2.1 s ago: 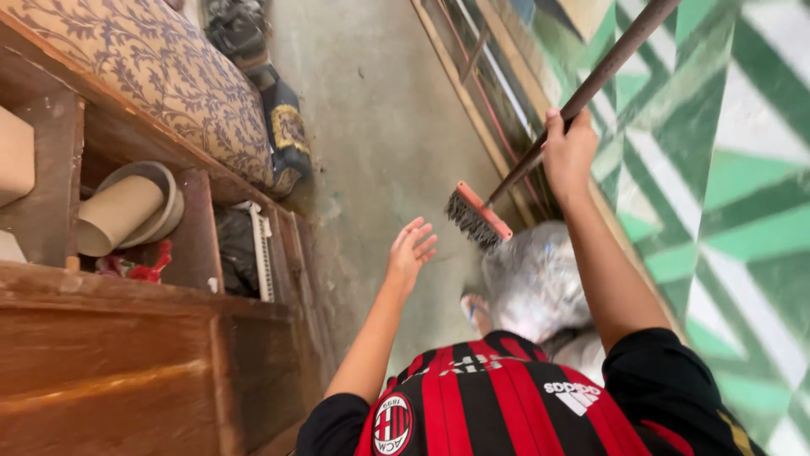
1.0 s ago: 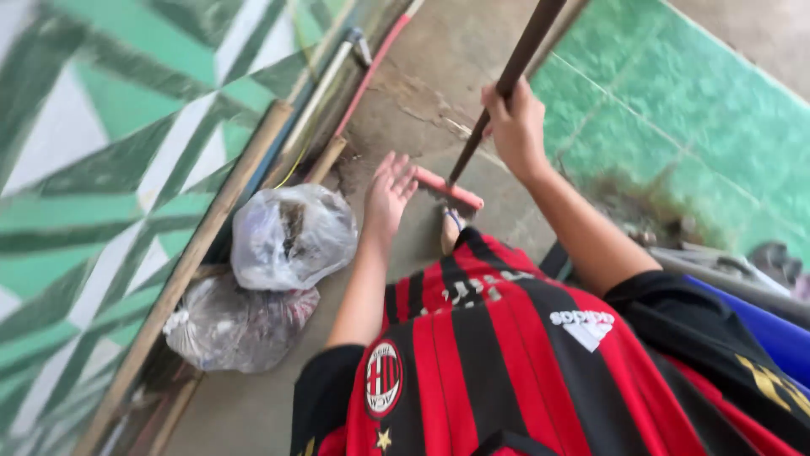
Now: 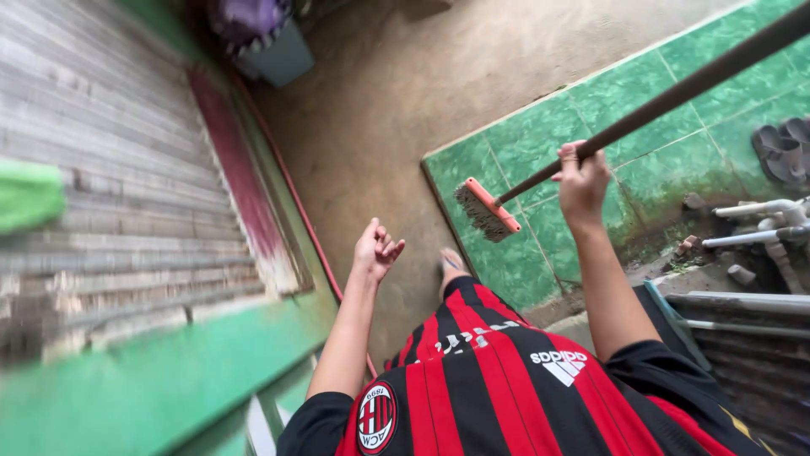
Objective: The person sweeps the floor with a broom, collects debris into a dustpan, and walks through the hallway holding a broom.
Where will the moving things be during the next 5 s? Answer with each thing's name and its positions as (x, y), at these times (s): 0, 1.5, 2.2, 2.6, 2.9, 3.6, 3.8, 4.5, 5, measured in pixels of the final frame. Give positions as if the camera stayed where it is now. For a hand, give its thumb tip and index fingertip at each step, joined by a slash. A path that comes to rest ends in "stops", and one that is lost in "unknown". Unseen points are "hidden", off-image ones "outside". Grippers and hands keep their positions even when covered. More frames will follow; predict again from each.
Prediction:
long-handled scrub broom with pink head: (585, 149) outside outside outside outside outside outside outside outside
left hand: (378, 229)/(383, 213) outside outside outside outside outside outside outside outside
right hand: (567, 143)/(568, 147) outside outside outside outside outside outside outside outside

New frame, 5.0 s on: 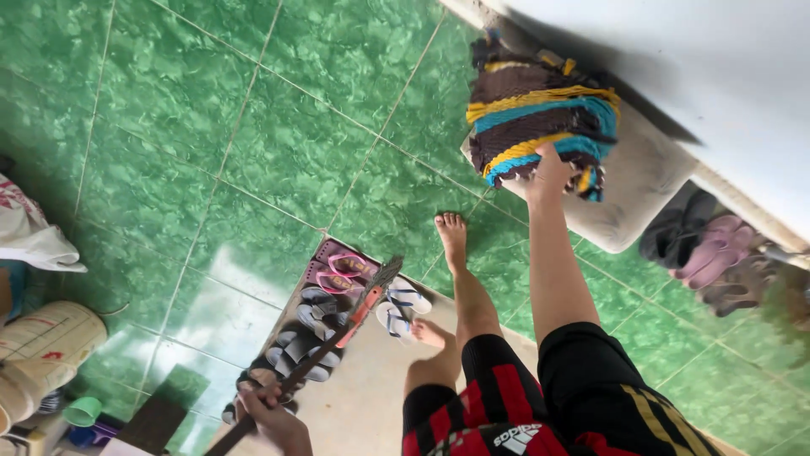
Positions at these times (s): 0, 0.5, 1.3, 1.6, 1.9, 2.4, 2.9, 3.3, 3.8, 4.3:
long-handled scrub broom with pink head: (294, 377) (133, 450) outside outside outside outside outside outside outside outside
striped woven rag mat bundle: (542, 124) (394, 63) outside outside outside stops
left hand: (238, 394)/(260, 402) (120, 419)/(145, 423) outside outside outside outside outside outside outside outside
right hand: (537, 143)/(548, 133) (342, 31)/outside outside outside outside outside outside outside outside outside

